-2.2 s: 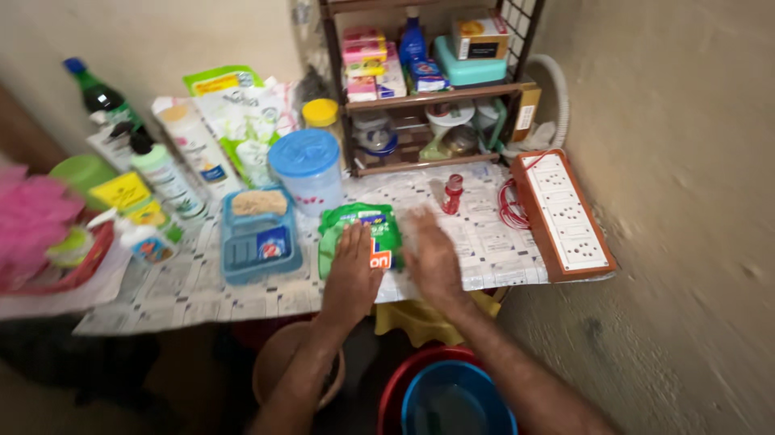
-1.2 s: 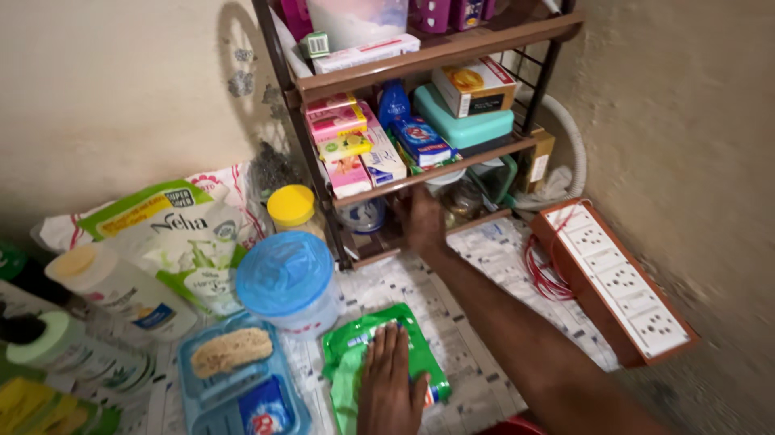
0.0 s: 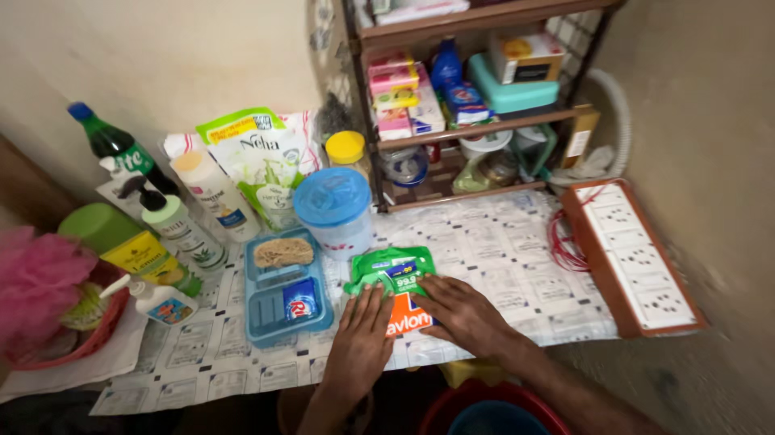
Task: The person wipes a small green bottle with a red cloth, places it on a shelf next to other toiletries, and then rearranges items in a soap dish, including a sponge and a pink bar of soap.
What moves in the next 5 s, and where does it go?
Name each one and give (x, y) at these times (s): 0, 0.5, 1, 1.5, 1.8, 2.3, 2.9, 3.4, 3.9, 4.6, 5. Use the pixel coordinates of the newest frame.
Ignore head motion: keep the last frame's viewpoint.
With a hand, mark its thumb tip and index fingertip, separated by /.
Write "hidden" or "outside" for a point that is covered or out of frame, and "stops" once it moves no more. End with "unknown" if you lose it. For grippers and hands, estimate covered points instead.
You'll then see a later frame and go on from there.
green Savlon refill pouch: (392, 290) (428, 272) (439, 263) (423, 234) (421, 213) (470, 169) (439, 168) (431, 168) (434, 167) (433, 163) (440, 169)
left hand: (391, 338)/(387, 296) (399, 266)/(396, 244) (402, 249)/(393, 241) (399, 244)/(386, 239) (395, 221)/(385, 212) (446, 181)/(448, 163) (409, 174)/(406, 165) (403, 166)/(391, 167) (407, 176)/(404, 175) (412, 185)/(392, 166) (425, 210)/(415, 179)
right hand: (424, 331)/(415, 293) (453, 254)/(453, 233) (474, 287)/(498, 244) (418, 295)/(449, 233) (417, 279)/(438, 218) (429, 227)/(483, 174) (436, 211)/(476, 158) (442, 209)/(464, 157) (429, 216)/(450, 165) (430, 229)/(436, 176) (434, 232)/(450, 177)

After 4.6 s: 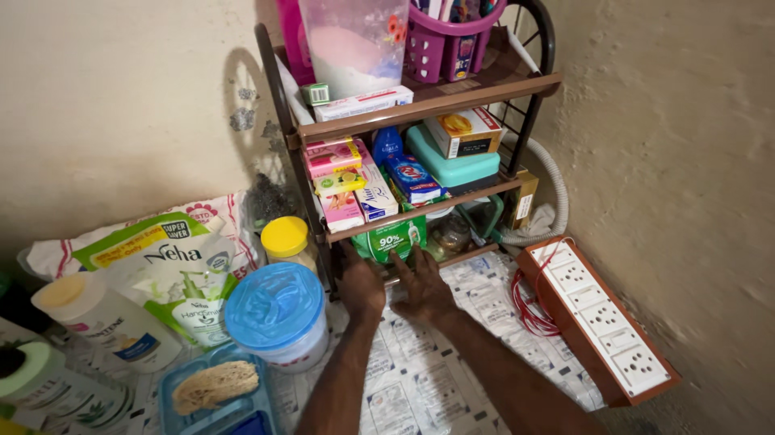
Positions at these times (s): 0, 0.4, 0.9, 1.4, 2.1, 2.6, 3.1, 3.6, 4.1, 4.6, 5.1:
green Savlon refill pouch: (390, 238) (403, 248) stops
small green pump bottle: hidden hidden hidden hidden hidden hidden hidden outside outside outside (395, 308)
left hand: (369, 262)/(344, 242) (388, 292)/(373, 259) (397, 407)/(369, 375) outside unknown
right hand: (394, 309)/(394, 250) (400, 314)/(409, 252) outside/(405, 375) outside unknown

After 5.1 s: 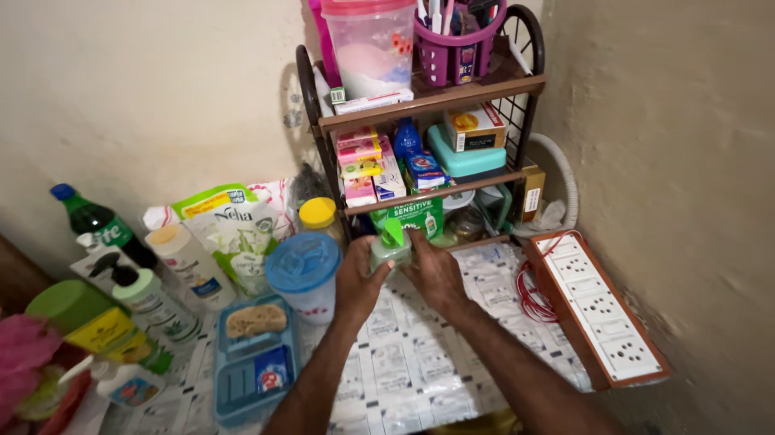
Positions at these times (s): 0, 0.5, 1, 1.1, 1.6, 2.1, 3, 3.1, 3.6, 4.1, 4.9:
small green pump bottle: (391, 253) (384, 241) (381, 240) (382, 240) (398, 234) (393, 238) (404, 224) (408, 224) (409, 225) (409, 224) (382, 232)
left hand: (391, 266)/(376, 243) (386, 252)/(372, 230) (379, 250)/(362, 225) (380, 250)/(363, 225) (393, 246)/(382, 218) (390, 244)/(377, 223) (399, 234)/(391, 209) (403, 233)/(395, 206) (401, 231)/(395, 210) (392, 236)/(394, 207) (379, 249)/(368, 226)
right hand: (402, 268)/(408, 229) (395, 247)/(401, 224) (393, 254)/(396, 221) (395, 253)/(395, 221) (409, 248)/(415, 222) (405, 244)/(408, 214) (413, 239)/(416, 228) (416, 238)/(419, 226) (416, 234)/(419, 219) (409, 239)/(424, 226) (396, 246)/(397, 218)

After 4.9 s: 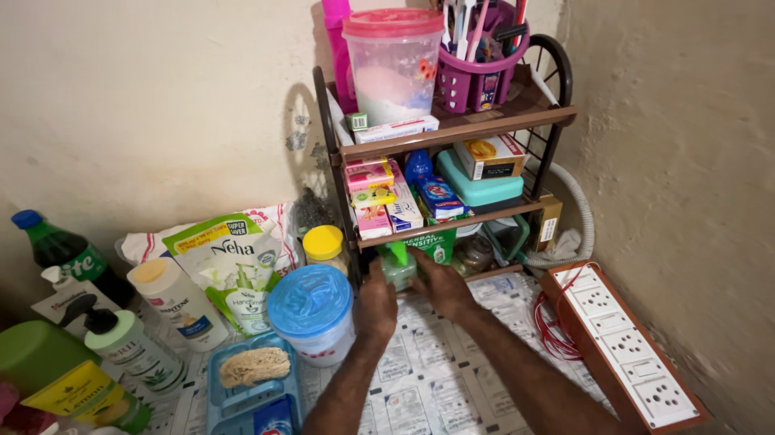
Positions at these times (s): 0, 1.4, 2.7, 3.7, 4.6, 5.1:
small green pump bottle: (397, 267) (409, 282) (409, 282) hidden hidden hidden
left hand: (391, 284)/(379, 259) outside outside unknown
right hand: (411, 282)/(411, 250) outside/(419, 434) outside outside unknown

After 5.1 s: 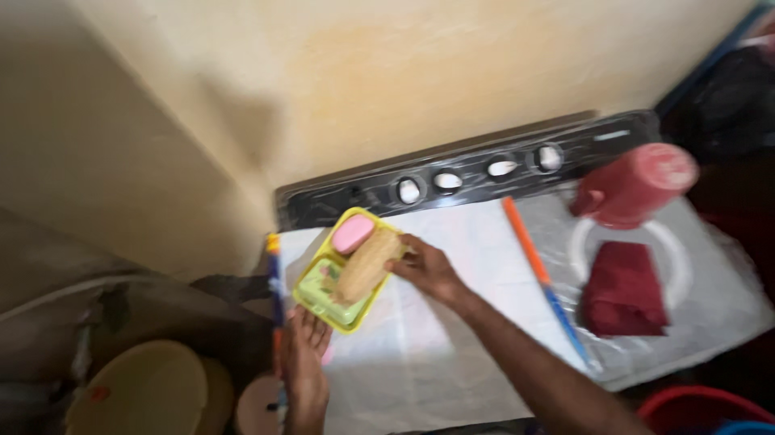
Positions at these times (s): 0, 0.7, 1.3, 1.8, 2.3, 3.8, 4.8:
yellow soap dish with soaps and loofah: (350, 269) (362, 256) (396, 275) (512, 267) (514, 260) (497, 237) (494, 267)
dark red cloth: (624, 290) (624, 290) (624, 290) (624, 290) (616, 269) (554, 249) (482, 216)
left hand: (289, 317)/(305, 305) (312, 301)/(303, 295) (346, 309)/(344, 295) (441, 256)/(444, 245) (451, 234)/(443, 221) (435, 237)/(427, 235) (441, 226)/(438, 219)
right hand: (388, 263)/(397, 237) (390, 251)/(410, 226) (433, 280)/(447, 261) (538, 297)/(550, 290) (578, 293)/(614, 252) (550, 241)/(547, 226) (482, 223)/(475, 216)

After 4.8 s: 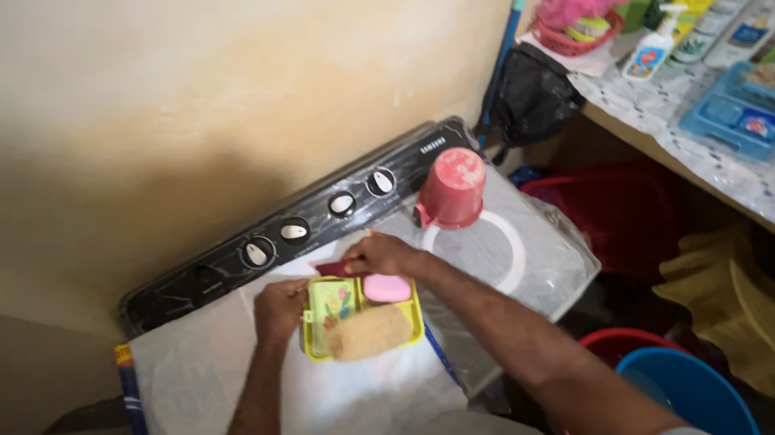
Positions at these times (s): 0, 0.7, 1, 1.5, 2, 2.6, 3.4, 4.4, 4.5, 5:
yellow soap dish with soaps and loofah: (362, 315) (357, 317) (357, 315) (361, 314) (361, 313) (360, 318) (357, 320) (348, 326) (348, 326) (331, 336)
dark red cloth: (339, 268) (322, 277) (343, 270) (328, 275) (324, 275) (321, 274) (385, 264) (338, 254) (342, 250) (408, 319)
left hand: (310, 287)/(308, 279) (301, 291)/(299, 284) (305, 288)/(302, 284) (309, 287)/(305, 284) (309, 287)/(305, 284) (306, 288)/(301, 284) (302, 293)/(299, 287) (303, 291)/(301, 285) (313, 290)/(310, 284) (310, 310)/(308, 305)
right hand: (346, 273)/(342, 267) (332, 283)/(325, 271) (351, 278)/(346, 270) (338, 280)/(332, 272) (331, 280)/(327, 272) (327, 281)/(322, 272) (387, 268)/(388, 261) (343, 259)/(340, 251) (348, 258)/(347, 248) (379, 290)/(383, 278)

